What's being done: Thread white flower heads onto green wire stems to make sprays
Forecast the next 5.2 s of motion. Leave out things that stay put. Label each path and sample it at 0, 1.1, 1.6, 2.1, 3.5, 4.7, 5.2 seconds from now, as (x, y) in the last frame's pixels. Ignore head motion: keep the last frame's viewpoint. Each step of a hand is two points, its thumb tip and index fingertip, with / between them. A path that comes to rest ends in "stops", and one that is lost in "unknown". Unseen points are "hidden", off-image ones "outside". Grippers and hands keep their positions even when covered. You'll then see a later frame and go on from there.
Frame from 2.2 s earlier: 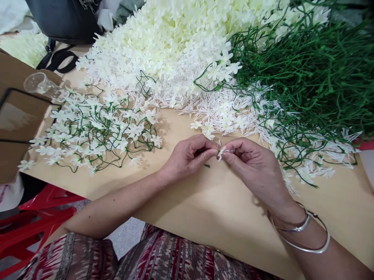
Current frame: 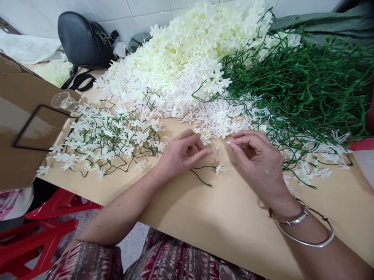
green wire stem: (197, 171) (197, 171) (197, 171) (197, 171) (197, 171) (210, 178) (214, 164)
white flower head: (220, 169) (220, 169) (220, 169) (220, 169) (220, 169) (220, 169) (243, 166)
white flower head: (206, 140) (212, 142) (220, 148) (224, 149) (233, 146) (243, 143) (247, 138)
left hand: (213, 152)/(202, 153) (212, 142)/(207, 138) (220, 151)/(214, 151) (218, 153)/(218, 153) (224, 165)/(223, 156) (212, 182)/(210, 180) (224, 171)/(221, 173)
right hand: (232, 144)/(231, 147) (226, 152)/(224, 152) (223, 153)/(228, 156) (222, 153)/(222, 137) (232, 146)/(237, 147) (238, 141)/(241, 140) (245, 137)/(249, 136)

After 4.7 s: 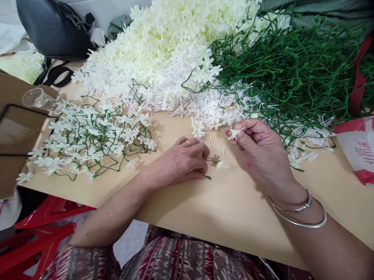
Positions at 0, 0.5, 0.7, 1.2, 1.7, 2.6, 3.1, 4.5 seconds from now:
green wire stem: (204, 171) (207, 158) (208, 146) (210, 146) (211, 154) (212, 154) (207, 161) (204, 159)
white flower head: (221, 165) (235, 157) hidden hidden hidden (222, 166) (220, 164) (218, 161)
white flower head: (235, 134) (239, 128) (232, 135) (219, 148) (216, 153) (219, 148) (214, 148) (210, 139)
left hand: (207, 175)/(204, 173) (217, 164)/(214, 165) (212, 148)/(209, 146) (211, 145)/(210, 146) (216, 150)/(212, 153) (217, 150)/(212, 152) (216, 148)/(210, 154) (213, 141)/(208, 149)
right hand: (230, 132)/(233, 131) (237, 127)/(240, 126) (228, 135)/(230, 133) (214, 147)/(220, 145) (213, 151)/(219, 151) (214, 148)/(222, 145) (211, 148)/(216, 148) (213, 144)/(209, 145)

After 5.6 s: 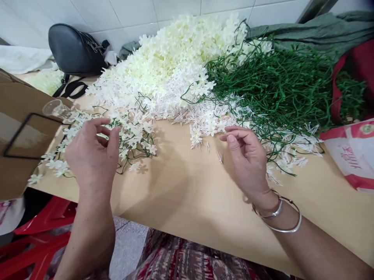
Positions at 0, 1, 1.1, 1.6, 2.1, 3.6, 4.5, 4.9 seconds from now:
white flower head: hidden hidden hidden hidden hidden (206, 141) (210, 140) (192, 146)
left hand: (116, 129)/(107, 121) (148, 152)/(147, 151) (134, 149)/(125, 146) (174, 159)/(176, 157) (208, 144)/(209, 126) (200, 131)/(199, 133) (204, 141)/(210, 144) (199, 141)/(206, 142)
right hand: (228, 137)/(225, 138) (215, 146)/(217, 145) (214, 147)/(216, 146) (207, 146)/(206, 146) (214, 142)/(205, 138) (211, 147)/(204, 144) (217, 140)/(212, 137) (230, 129)/(229, 124)

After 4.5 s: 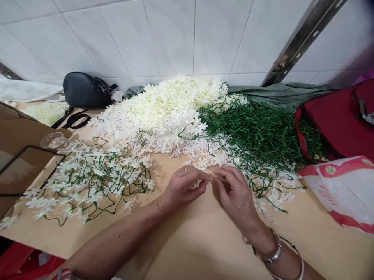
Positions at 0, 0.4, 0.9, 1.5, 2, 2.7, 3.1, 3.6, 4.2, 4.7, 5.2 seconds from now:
white flower head: (209, 178) (192, 185) (209, 182) (201, 169) (210, 171) (207, 169) (210, 169) (211, 170) (215, 170) (213, 203) (223, 198)
left hand: (203, 180)/(210, 183) (199, 180)/(205, 182) (212, 185)/(216, 186) (202, 168)/(202, 165) (209, 173)/(209, 170) (207, 166)/(203, 168) (210, 170)/(208, 170) (212, 175)/(212, 176) (185, 152)/(183, 141) (183, 135)/(183, 131) (189, 127)/(185, 129)
right hand: (215, 178)/(211, 175) (226, 167)/(225, 162) (222, 165)/(225, 169) (234, 159)/(231, 159) (216, 172)/(209, 168) (216, 171)/(217, 172) (213, 170)/(212, 173) (210, 173)/(211, 176) (214, 170)/(217, 171) (218, 203)/(215, 208) (226, 199)/(225, 203)

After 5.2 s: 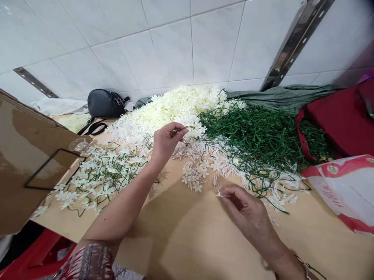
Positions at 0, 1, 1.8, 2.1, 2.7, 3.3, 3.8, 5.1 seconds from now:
white flower head: (220, 194) (230, 189) (233, 187) (235, 192) (241, 184) (236, 184) (265, 221) (234, 188)
green wire stem: (184, 131) (224, 184) (222, 190) (215, 185) (194, 179) (206, 180) (196, 183) (220, 193)
left hand: (188, 129)/(185, 131) (223, 187)/(222, 183) (226, 189)/(220, 190) (223, 182)/(215, 183) (208, 174)/(200, 175) (212, 178)/(211, 179) (207, 190)/(207, 192) (224, 187)/(229, 195)
right hand: (223, 196)/(222, 199) (228, 189)/(233, 191) (231, 187)/(236, 188) (233, 194)/(240, 196) (243, 186)/(244, 187) (234, 185)/(241, 188) (258, 215)/(265, 221) (231, 185)/(233, 188)

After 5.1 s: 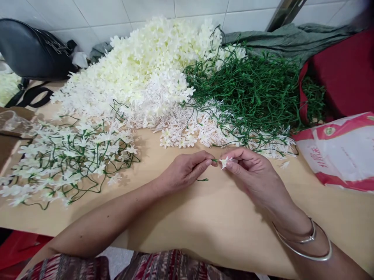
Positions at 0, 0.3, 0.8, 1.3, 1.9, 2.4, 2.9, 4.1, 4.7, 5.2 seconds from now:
white flower head: (224, 163) (222, 162) (221, 165) (218, 166) (217, 165) (219, 164) (215, 165) (208, 185) (211, 187) (211, 187)
green wire stem: (208, 168) (210, 169) (210, 173) (207, 176) (208, 176) (209, 175) (206, 176) (192, 190) (190, 178) (190, 178)
left hand: (213, 161)/(217, 168) (212, 163)/(217, 170) (215, 169)/(214, 177) (214, 170)/(210, 178) (215, 169)/(209, 177) (215, 168)/(212, 177) (216, 169)/(209, 178) (210, 179)/(201, 176) (189, 141)/(190, 140) (190, 137)/(186, 139)
right hand: (222, 160)/(222, 162) (220, 161)/(218, 163) (218, 164)/(219, 169) (214, 165)/(218, 172) (213, 165)/(218, 171) (215, 165)/(220, 169) (211, 164)/(219, 168) (205, 137)/(205, 135) (200, 139)/(201, 145) (206, 140)/(205, 146)

